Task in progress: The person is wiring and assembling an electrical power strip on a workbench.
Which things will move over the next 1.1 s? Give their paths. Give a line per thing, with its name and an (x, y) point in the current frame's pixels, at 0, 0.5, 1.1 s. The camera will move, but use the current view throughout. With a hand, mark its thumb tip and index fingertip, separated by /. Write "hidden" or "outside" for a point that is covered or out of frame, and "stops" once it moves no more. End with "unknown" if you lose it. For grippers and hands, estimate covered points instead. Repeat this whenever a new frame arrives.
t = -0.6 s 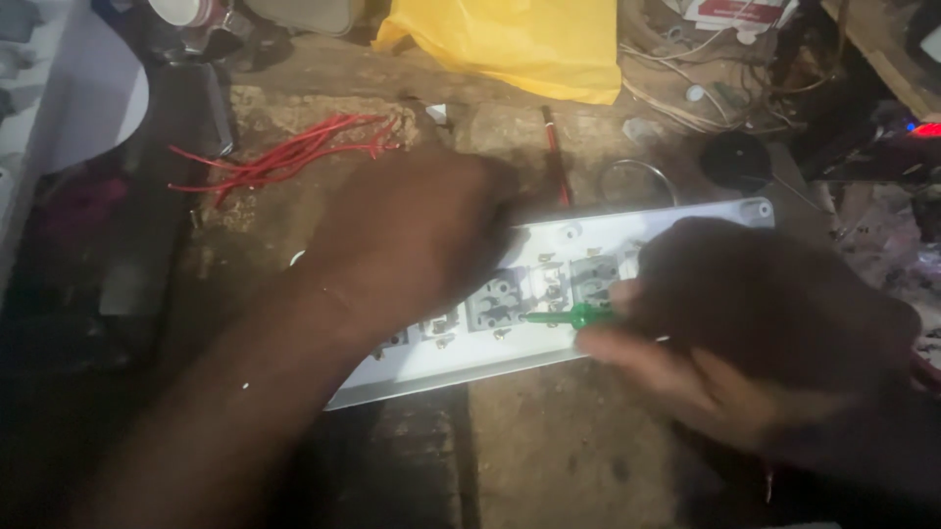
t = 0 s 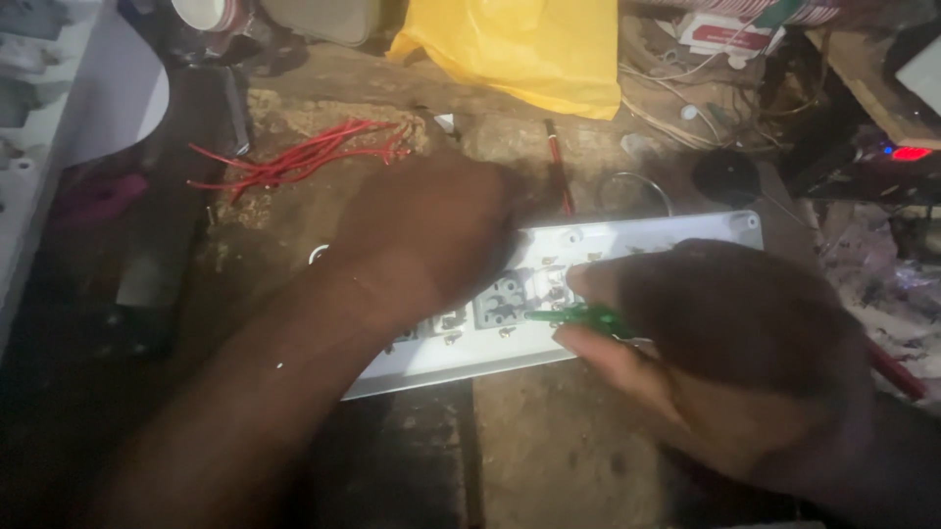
green-handled screwdriver: (587, 316) (559, 282) (560, 277)
left hand: (506, 236)/(529, 207) (493, 238)/(510, 211) (483, 215)/(512, 208)
right hand: (591, 351)/(628, 297) (555, 305)/(573, 259) (591, 293)/(612, 260)

